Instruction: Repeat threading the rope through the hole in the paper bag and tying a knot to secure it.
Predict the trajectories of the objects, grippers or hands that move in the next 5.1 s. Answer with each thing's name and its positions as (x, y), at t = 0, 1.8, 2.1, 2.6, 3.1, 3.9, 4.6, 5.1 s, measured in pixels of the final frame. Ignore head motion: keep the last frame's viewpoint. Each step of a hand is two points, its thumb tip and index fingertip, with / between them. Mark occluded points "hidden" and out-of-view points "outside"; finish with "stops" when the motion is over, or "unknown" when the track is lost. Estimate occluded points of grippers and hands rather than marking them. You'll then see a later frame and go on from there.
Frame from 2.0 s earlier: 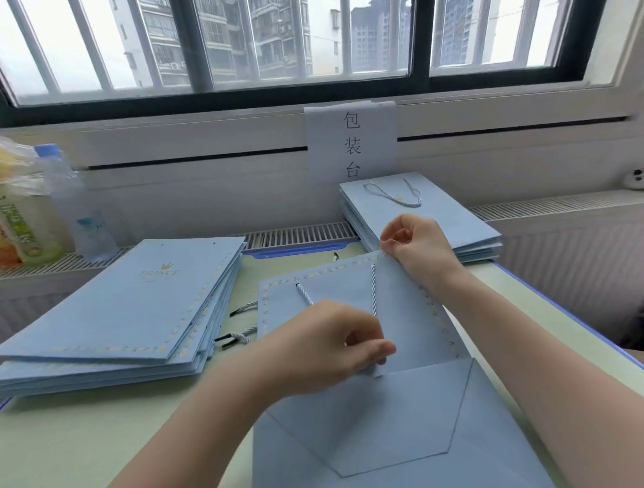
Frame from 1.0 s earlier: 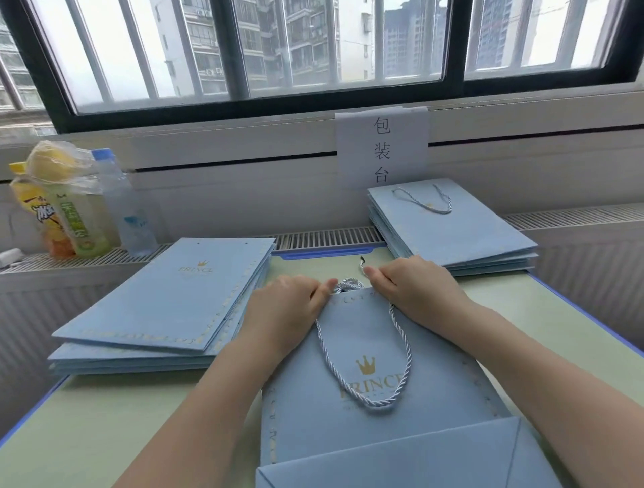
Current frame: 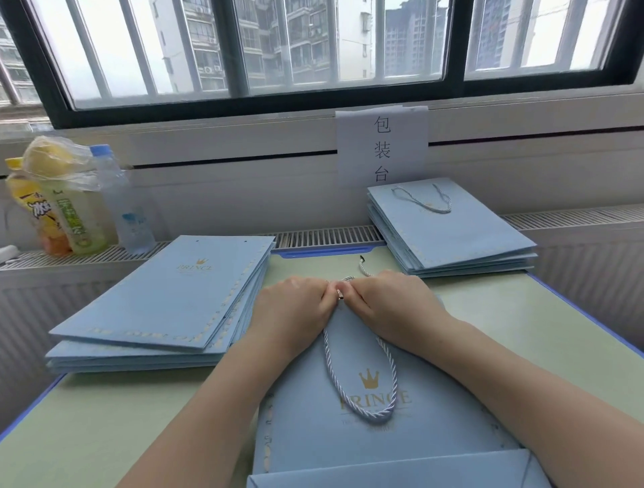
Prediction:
light blue paper bag: (382, 418) (346, 249) (356, 234) (322, 205) (453, 202) (451, 215) stops
light blue paper bag: (179, 290) (179, 290) (179, 290) (179, 290) (179, 290) (179, 290) (156, 291) (159, 296)
silver twisted rope with black tips: hidden hidden hidden hidden hidden hidden (372, 299) (365, 255)
pile of silver ropes: (360, 270) (360, 270) (360, 270) (360, 270) (359, 323) (350, 324) (334, 319) (289, 395)
left hand: (335, 273)/(313, 302) (223, 209)/(298, 218) (299, 246)/(303, 235) (306, 254)/(303, 238) (340, 300)/(348, 284) (311, 280)/(321, 265) (236, 282)/(211, 279) (241, 284)/(213, 282)
right hand: (337, 277)/(348, 294) (404, 221)/(387, 220) (428, 216)/(403, 215) (358, 267)/(353, 266) (445, 239)/(445, 244) (400, 259)/(392, 260) (360, 270)/(355, 270) (367, 253)/(352, 248)

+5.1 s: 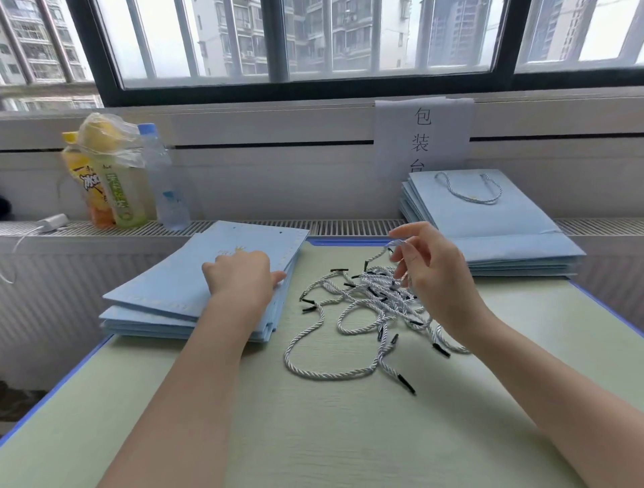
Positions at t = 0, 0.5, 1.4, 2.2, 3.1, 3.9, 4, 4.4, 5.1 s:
light blue paper bag: (213, 267) (224, 261) (421, 295) (470, 363) (491, 355) (469, 364) stops
silver twisted rope with black tips: (402, 247) (388, 269) hidden (382, 238) (485, 293) (488, 303) (485, 304) (485, 306) (482, 309)
left hand: (275, 265)/(248, 262) (265, 256)/(269, 262) (313, 214)/(311, 222) (372, 270)/(362, 253) (381, 246)/(376, 270) (346, 250)/(358, 255) (345, 251)/(358, 255) (343, 248)/(355, 254) (341, 241)/(357, 250)
right hand: (404, 245)/(390, 239) (395, 266)/(370, 266) (444, 229)/(421, 252) (394, 235)/(382, 232) (367, 262)/(366, 258) (378, 256)/(375, 260) (372, 257)/(371, 262) stops

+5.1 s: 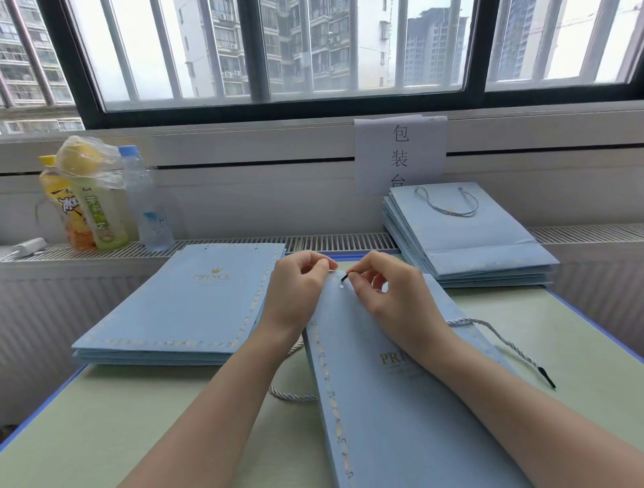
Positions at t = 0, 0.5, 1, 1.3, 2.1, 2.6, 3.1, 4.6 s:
light blue paper bag: (421, 390) (419, 390) (421, 389) (416, 391) (418, 391) (418, 400) (417, 396) (399, 413)
silver twisted rope with black tips: (460, 323) (461, 321) (460, 319) (466, 319) (462, 318) (384, 257) (423, 242) (349, 337)
left hand: (321, 259)/(337, 268) (321, 258)/(337, 263) (318, 251)/(334, 257) (307, 239)/(327, 272) (318, 244)/(309, 291) (321, 291)/(299, 313) (341, 285)/(344, 281) (337, 283)/(337, 303)
right hand: (351, 274)/(353, 280) (351, 280)/(352, 286) (342, 272)/(344, 258) (339, 270)/(342, 262) (334, 287)/(343, 278) (384, 240)/(383, 246) (471, 225)/(455, 203) (357, 290)/(354, 289)

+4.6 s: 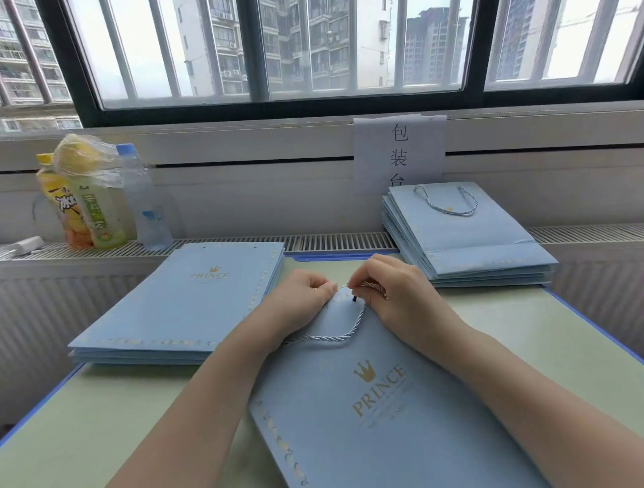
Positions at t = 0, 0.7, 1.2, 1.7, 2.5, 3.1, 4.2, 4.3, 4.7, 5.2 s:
light blue paper bag: (397, 413) (401, 415) (400, 414) (413, 389) (362, 266) (324, 214) (295, 238) (293, 237) (348, 258) (400, 336)
silver twisted rope with black tips: (347, 336) (340, 326) (355, 334) (413, 264) (355, 209) hidden hidden hidden hidden hidden
silver twisted rope with black tips: hidden hidden hidden hidden hidden hidden (398, 295) (404, 255) (435, 216) (453, 232)
left hand: (335, 282)/(335, 302) (333, 315)/(350, 316) (336, 298)/(338, 308) (343, 288)/(326, 304) (245, 226)/(250, 255) (230, 204)/(296, 209) (267, 244)/(264, 248) (265, 245)/(264, 249) (297, 235)/(322, 235) (329, 248)/(345, 256)
right hand: (355, 289)/(352, 288) (341, 292)/(343, 294) (360, 263)/(356, 268) (432, 220)/(422, 215) (443, 217)/(462, 201) (392, 236)/(389, 234) (389, 284)/(394, 286) (405, 252)/(405, 265) (443, 219)/(434, 227) (457, 231)/(449, 231)

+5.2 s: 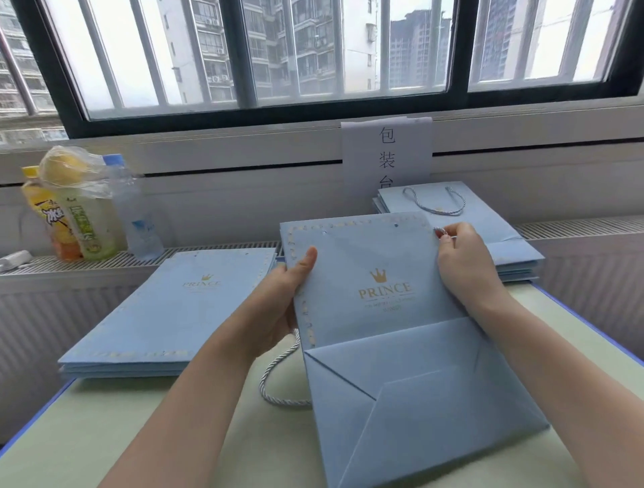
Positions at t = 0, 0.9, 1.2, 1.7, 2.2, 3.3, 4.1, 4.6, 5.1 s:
light blue paper bag: (392, 337) (395, 372) (406, 410) (411, 415) stops
silver twisted rope with black tips: (441, 232) (413, 214) (388, 289) (386, 277) (369, 276) (355, 290) (356, 289) (364, 277) (375, 276)
left hand: (319, 253)/(336, 260) (310, 266)/(315, 239) (341, 302)/(338, 281) (353, 290)/(354, 302) (344, 274)/(348, 300) (340, 279)/(352, 298) (347, 278)/(356, 301) (344, 287)/(355, 288) (349, 290)/(360, 291)
right hand: (444, 232)/(437, 231) (411, 211)/(394, 207) (371, 260)/(372, 250) (374, 257)/(367, 254) (369, 258)/(364, 249) (358, 286)/(347, 286) (360, 281)/(349, 282) (350, 279)/(352, 281) (352, 280)/(349, 276)

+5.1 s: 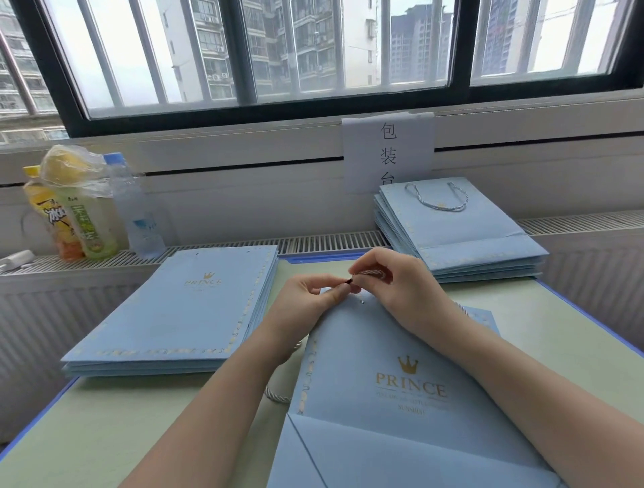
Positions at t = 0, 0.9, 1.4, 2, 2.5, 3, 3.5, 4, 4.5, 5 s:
light blue paper bag: (411, 413) (391, 409) (395, 414) (398, 416) (392, 411) (393, 412) (392, 406) (392, 414) (393, 413) (399, 414)
silver twisted rope with black tips: (377, 273) (454, 295) (461, 306) (459, 306) (452, 295) (455, 293) (455, 287) (447, 292) (455, 301) (460, 293)
left hand: (351, 287)/(362, 287) (325, 276)/(338, 280) (334, 281)/(343, 289) (340, 273)/(336, 296) (332, 273)/(328, 295) (334, 268)/(327, 289) (332, 258)/(321, 282) (333, 269)/(332, 303) (336, 273)/(342, 303) (339, 271)/(337, 308)
right hand: (354, 277)/(351, 273) (332, 305)/(342, 297) (334, 295)/(344, 296) (341, 278)/(352, 282) (338, 291)/(348, 292) (333, 298)/(340, 293) (328, 290)/(342, 272) (322, 307)/(332, 283) (326, 306)/(332, 292) (333, 303)/(342, 289)

